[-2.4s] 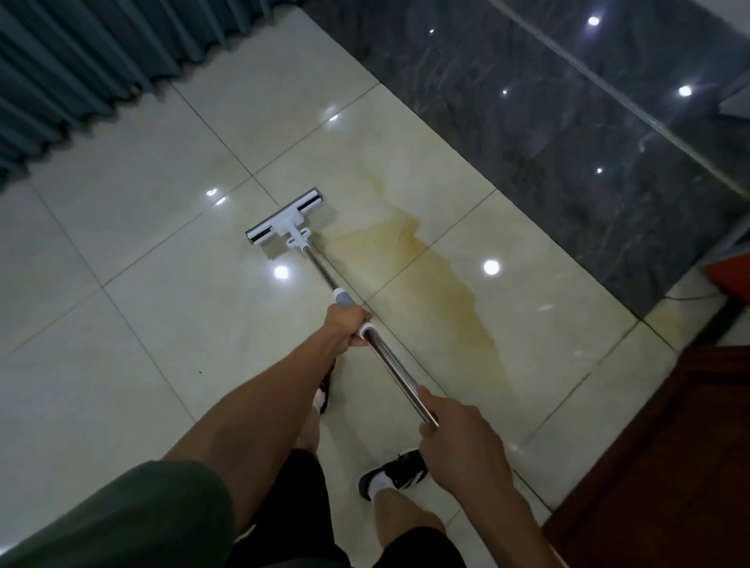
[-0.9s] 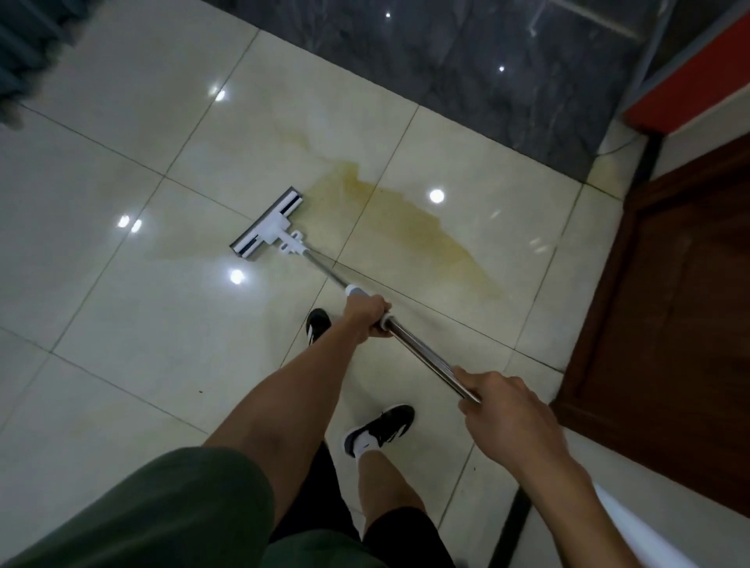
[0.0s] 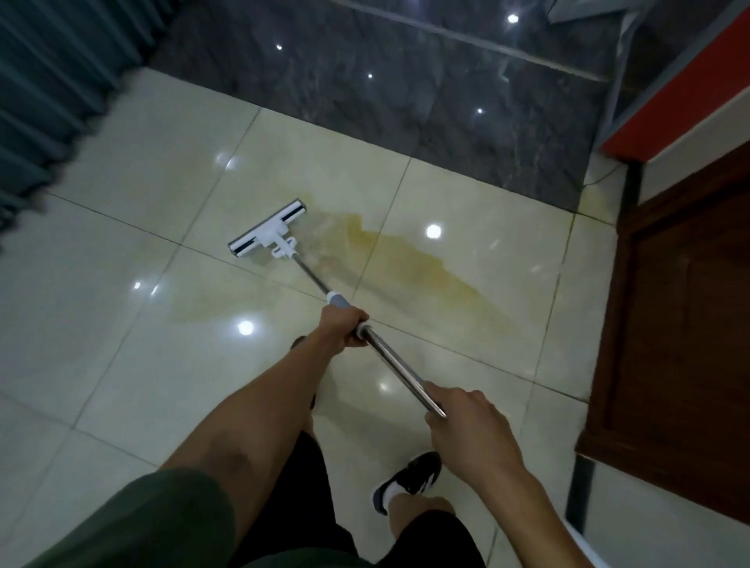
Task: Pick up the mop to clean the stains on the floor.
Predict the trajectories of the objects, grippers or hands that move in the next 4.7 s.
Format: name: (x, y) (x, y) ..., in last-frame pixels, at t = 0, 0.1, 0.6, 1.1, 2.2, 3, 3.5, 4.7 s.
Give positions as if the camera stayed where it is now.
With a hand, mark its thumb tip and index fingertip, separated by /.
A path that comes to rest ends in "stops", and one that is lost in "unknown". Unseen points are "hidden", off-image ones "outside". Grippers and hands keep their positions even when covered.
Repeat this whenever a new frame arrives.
white sponge mop with steel handle: (353, 321) (316, 296) (203, 170) (212, 171) (324, 429) (265, 192) (265, 173) (317, 463)
left hand: (368, 318)/(356, 318) (334, 296)/(326, 300) (223, 180)/(219, 187) (232, 186)/(227, 189) (344, 427)/(334, 424) (284, 207)/(278, 209) (280, 192)/(273, 192) (332, 463)/(325, 454)
right hand: (430, 410)/(413, 383) (376, 379)/(366, 350) (221, 217)/(228, 190) (222, 209)/(231, 193) outside/(343, 542) (270, 253)/(275, 232) (268, 216)/(281, 203) outside

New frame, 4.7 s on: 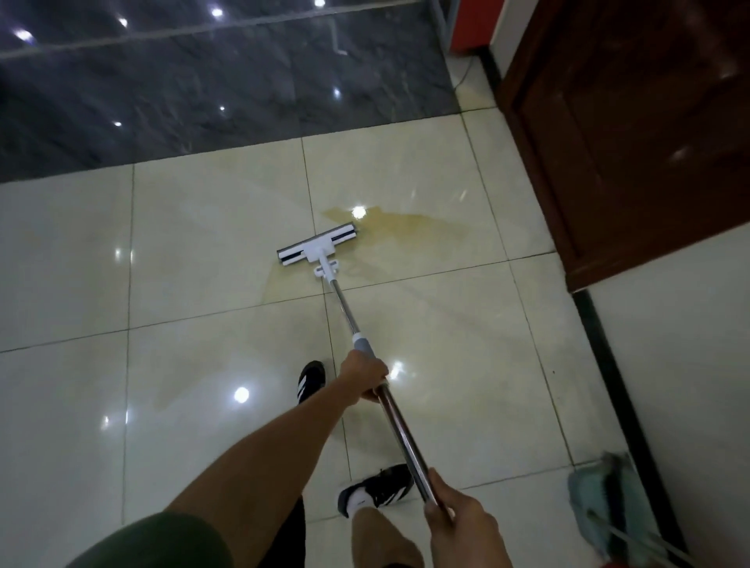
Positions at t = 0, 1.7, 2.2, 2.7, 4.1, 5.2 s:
white sponge mop with steel handle: (373, 370) hidden (311, 370) (354, 231) (316, 405) (410, 251)

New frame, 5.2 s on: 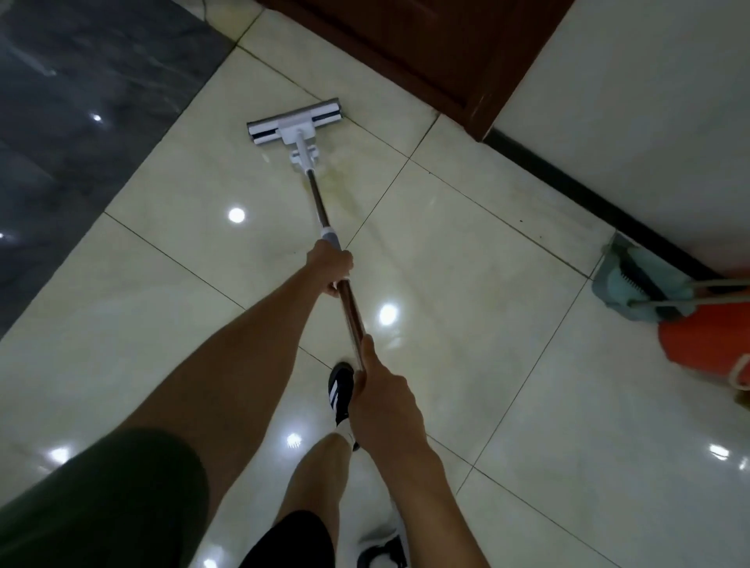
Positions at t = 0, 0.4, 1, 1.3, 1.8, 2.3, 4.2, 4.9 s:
white sponge mop with steel handle: (337, 265) (396, 423) (452, 515) (407, 349) (272, 55) (225, 9) (456, 363) (503, 535)
left hand: (350, 265)/(339, 263) (403, 411)/(385, 400) (453, 482)/(431, 467) (416, 336)/(399, 334) (295, 76)/(283, 83) (248, 34)/(238, 43) (459, 365)/(445, 362) (504, 513)/(483, 501)
right hand: (360, 368)/(371, 325) outside/(443, 526) outside (470, 510)/(471, 445) (315, 116)/(313, 79) (264, 47)/(267, 26) (526, 492)/(528, 439) outside

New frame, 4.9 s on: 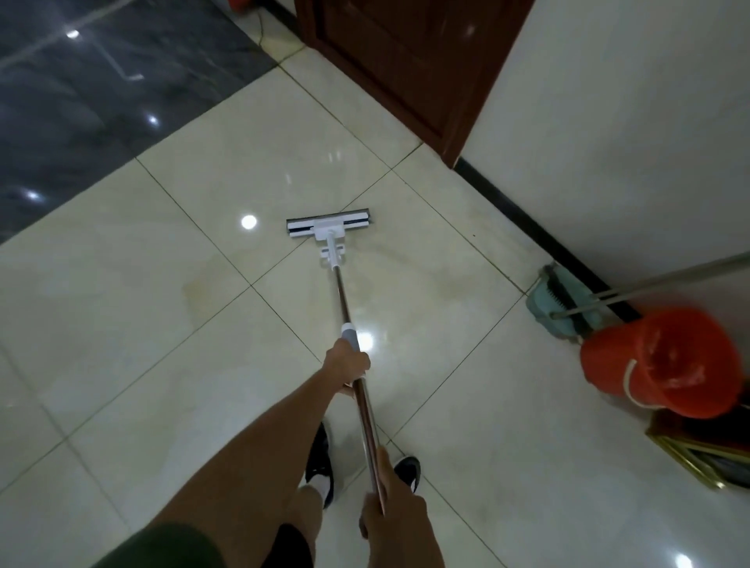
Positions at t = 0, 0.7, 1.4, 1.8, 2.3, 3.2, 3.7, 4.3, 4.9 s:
white sponge mop with steel handle: (354, 361) (298, 370) (168, 372) (142, 374) (96, 391) (256, 185) (319, 97) (235, 148) (182, 210)
left hand: (367, 368)/(356, 364) (320, 360)/(307, 364) (197, 356)/(198, 369) (167, 364)/(162, 377) (121, 383)/(122, 392) (268, 198)/(271, 203) (327, 112)/(326, 123) (248, 165)/(243, 170) (206, 220)/(203, 228)
right hand: (368, 485)/(384, 435) (386, 476)/(361, 417) (276, 359)/(225, 351) (239, 313)/(195, 328) (154, 312)/(123, 330) (322, 118)/(294, 131) (398, 27)/(364, 43) (316, 102)/(285, 110) (248, 201)/(230, 193)

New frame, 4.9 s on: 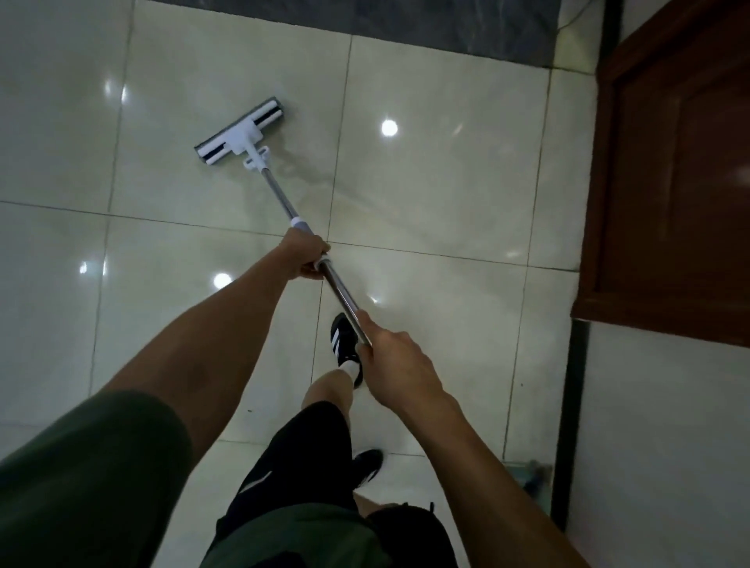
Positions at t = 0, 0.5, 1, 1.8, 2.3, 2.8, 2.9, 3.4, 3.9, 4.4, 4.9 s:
white sponge mop with steel handle: (314, 249) (353, 420) (368, 536) (255, 400) (352, 386) (465, 380) (465, 381) (385, 317) (216, 196) (251, 243) (377, 424)
left hand: (329, 248)/(321, 252) (360, 401)/(352, 398) (377, 510)/(369, 502) (278, 379)/(270, 380) (363, 372)/(354, 374) (461, 365)/(446, 362) (458, 367)/(448, 369) (388, 305)/(370, 305) (241, 203)/(226, 203) (270, 247)/(264, 249) (382, 406)/(372, 397)
right hand: (362, 339)/(358, 306) (373, 557)/(380, 510) outside (326, 513)/(309, 465) (436, 478)/(416, 439) (568, 477)/(545, 435) (566, 478)/(542, 435) (475, 410)/(457, 370) (270, 273)/(261, 235) (285, 331)/(291, 293) (426, 549)/(422, 504)

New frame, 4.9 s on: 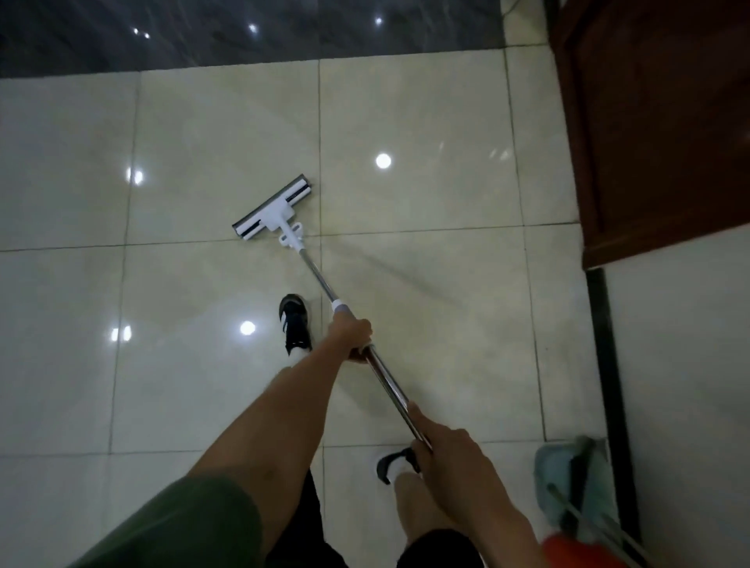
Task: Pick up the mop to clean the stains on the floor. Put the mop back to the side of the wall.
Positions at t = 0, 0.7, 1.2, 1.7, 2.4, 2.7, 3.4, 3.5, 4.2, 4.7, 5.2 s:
white sponge mop with steel handle: (356, 334) (423, 401) (269, 313) (266, 270) (483, 301) (537, 301) (617, 283) (613, 274) (659, 329) (734, 356) outside
left hand: (367, 330)/(358, 328) (428, 387)/(417, 385) (291, 309)/(284, 313) (289, 274)/(283, 280) (478, 304)/(469, 303) (521, 301)/(508, 297) (584, 286)/(582, 286) (586, 277)/(580, 279) (629, 325)/(617, 322) outside/(738, 365) outside
right hand: (414, 436)/(405, 391) (520, 544)/(497, 479) (349, 381)/(324, 348) (344, 309)/(319, 281) (605, 375)/(574, 340) (667, 383)/(634, 346) outside outside outside outside unknown

